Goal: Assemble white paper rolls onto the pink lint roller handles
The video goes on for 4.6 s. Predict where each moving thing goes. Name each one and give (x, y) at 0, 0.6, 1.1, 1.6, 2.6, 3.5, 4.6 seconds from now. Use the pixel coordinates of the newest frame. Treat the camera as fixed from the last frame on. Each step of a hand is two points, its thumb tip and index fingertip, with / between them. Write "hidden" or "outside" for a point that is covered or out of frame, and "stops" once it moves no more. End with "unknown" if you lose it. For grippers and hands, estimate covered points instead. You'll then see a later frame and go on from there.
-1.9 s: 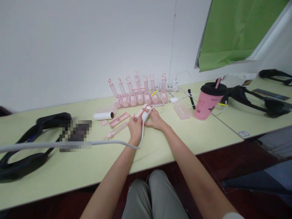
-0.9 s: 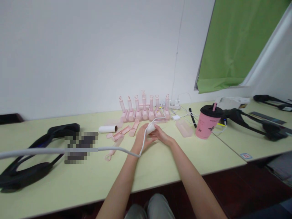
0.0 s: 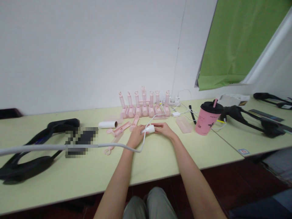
white paper roll: (149, 129) (149, 131) (149, 130) (150, 129) (150, 129) (163, 122) (152, 128)
translucent pink roller handle: (114, 142) (114, 142) (114, 142) (114, 142) (114, 142) (114, 142) (135, 135)
left hand: (148, 132)/(149, 125) (147, 131)/(150, 126) (149, 132)/(148, 126) (147, 134)/(144, 124) (136, 126)/(139, 123) (132, 130)/(135, 127) (131, 141)/(134, 132)
right hand: (153, 129)/(151, 125) (155, 130)/(152, 126) (159, 129)/(154, 126) (155, 133)/(153, 125) (156, 131)/(155, 125) (168, 126)/(171, 118) (138, 139)/(137, 132)

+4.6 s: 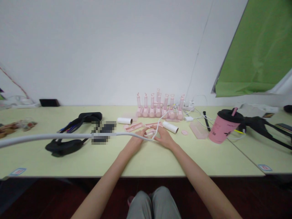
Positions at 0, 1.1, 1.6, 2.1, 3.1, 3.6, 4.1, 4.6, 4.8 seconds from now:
translucent pink roller handle: (150, 132) (152, 136) (154, 142) (133, 138) (160, 131) (159, 131) (156, 130) stops
left hand: (146, 137)/(149, 129) (152, 136)/(149, 141) (154, 147)/(148, 154) (130, 136)/(132, 135) (136, 124)/(135, 124) (147, 134)/(146, 127) (149, 131)/(150, 130) (152, 133)/(153, 132) (153, 134)/(154, 133)
right hand: (153, 136)/(152, 129) (156, 137)/(157, 133) (156, 142)/(157, 141) (162, 138)/(162, 133) (176, 124)/(173, 122) (166, 131)/(166, 128) (164, 133)/(161, 128) (162, 134)/(159, 130) (162, 134)/(159, 131)

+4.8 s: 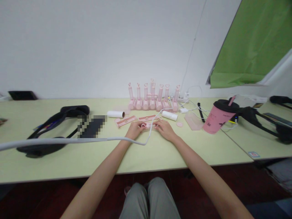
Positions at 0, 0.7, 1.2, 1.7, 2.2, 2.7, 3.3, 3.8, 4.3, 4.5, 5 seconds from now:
white paper roll: (170, 116) (170, 116) (170, 116) (170, 116) (173, 113) (155, 117) (137, 111) (150, 115) (152, 115) (152, 115) (155, 116)
pink roller frame: (126, 121) (126, 121) (126, 121) (126, 121) (121, 121) (119, 121) stops
translucent pink roller handle: (149, 125) (151, 128) (152, 131) (151, 128) (129, 128) (127, 128) (123, 129) stops
left hand: (147, 128)/(147, 127) (150, 130)/(148, 131) (147, 133)/(148, 134) (149, 130)/(149, 127) (122, 132)/(121, 127) (150, 121)/(150, 116) (137, 112)/(136, 111) (148, 116)/(147, 115) (148, 117)/(146, 115) (148, 117)/(147, 115) (155, 126)/(153, 115)
right hand: (155, 128)/(153, 125) (156, 129)/(152, 127) (155, 132)/(151, 131) (152, 129)/(149, 126) (173, 119)/(175, 112) (156, 125)/(156, 115) (152, 120)/(151, 121) (159, 111)/(158, 114) (160, 110)/(159, 114) (160, 111)/(159, 114) (159, 111)/(155, 115)

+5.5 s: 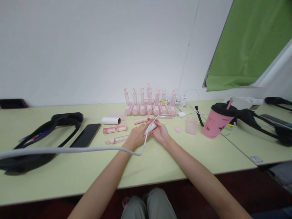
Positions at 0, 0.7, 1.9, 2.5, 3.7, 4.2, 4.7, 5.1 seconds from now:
white paper roll: (151, 127) (138, 120) (140, 122) (144, 123) (121, 113) (116, 113) (119, 119) (134, 122)
pink roller frame: (141, 121) (141, 121) (141, 121) (141, 121) (141, 121) (137, 124) (130, 117) (140, 115)
round pink end cap: (178, 129) hidden (149, 121) (153, 123) (130, 110) (125, 109) hidden hidden
left hand: (152, 132)/(152, 120) (137, 117)/(131, 115) (139, 119)/(138, 118) (142, 121)/(139, 119) (113, 115)/(116, 113) (109, 116)/(111, 115) (115, 113)/(122, 111) (134, 115)/(134, 113)
right hand: (154, 123)/(154, 120) (177, 128)/(176, 128) (147, 124)/(148, 116) (152, 126)/(150, 119) (176, 124)/(173, 124) (150, 127)/(146, 121) (142, 117)/(140, 116) (148, 113)/(145, 115)

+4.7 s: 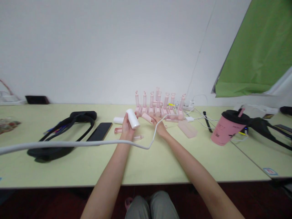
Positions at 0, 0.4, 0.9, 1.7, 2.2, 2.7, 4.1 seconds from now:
white paper roll: (132, 119) (146, 123) (148, 124) (148, 125) (148, 123) (148, 121) (152, 129)
pink roller frame: (148, 118) (160, 117) (157, 121) (158, 119) (152, 118) (155, 117) (163, 133)
left hand: (129, 113)/(134, 112) (146, 117)/(145, 114) (147, 118)/(146, 114) (146, 118)/(146, 112) unknown
right hand: (152, 119)/(150, 118) (159, 115)/(156, 116) (154, 118)/(150, 116) (151, 123)/(148, 116) (144, 136)/(148, 117) (152, 127)/(151, 118) (159, 120)/(155, 120)

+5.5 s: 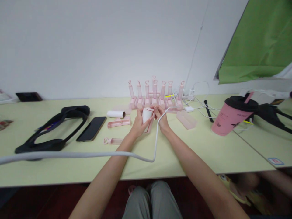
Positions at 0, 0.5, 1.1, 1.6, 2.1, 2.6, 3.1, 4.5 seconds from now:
white paper roll: (146, 117) (148, 120) (147, 118) (139, 116) (145, 118) (144, 115) (133, 107) (129, 106)
pink roller frame: (151, 120) (153, 121) (152, 118) (144, 112) (143, 111) (139, 110) (127, 110) (129, 113)
left hand: (152, 118)/(145, 110) (153, 118)/(149, 110) (150, 116)/(144, 108) (137, 109)/(133, 105) (142, 115)/(141, 110) (142, 115)/(138, 113) (132, 108)/(130, 109) (130, 108)/(127, 103)

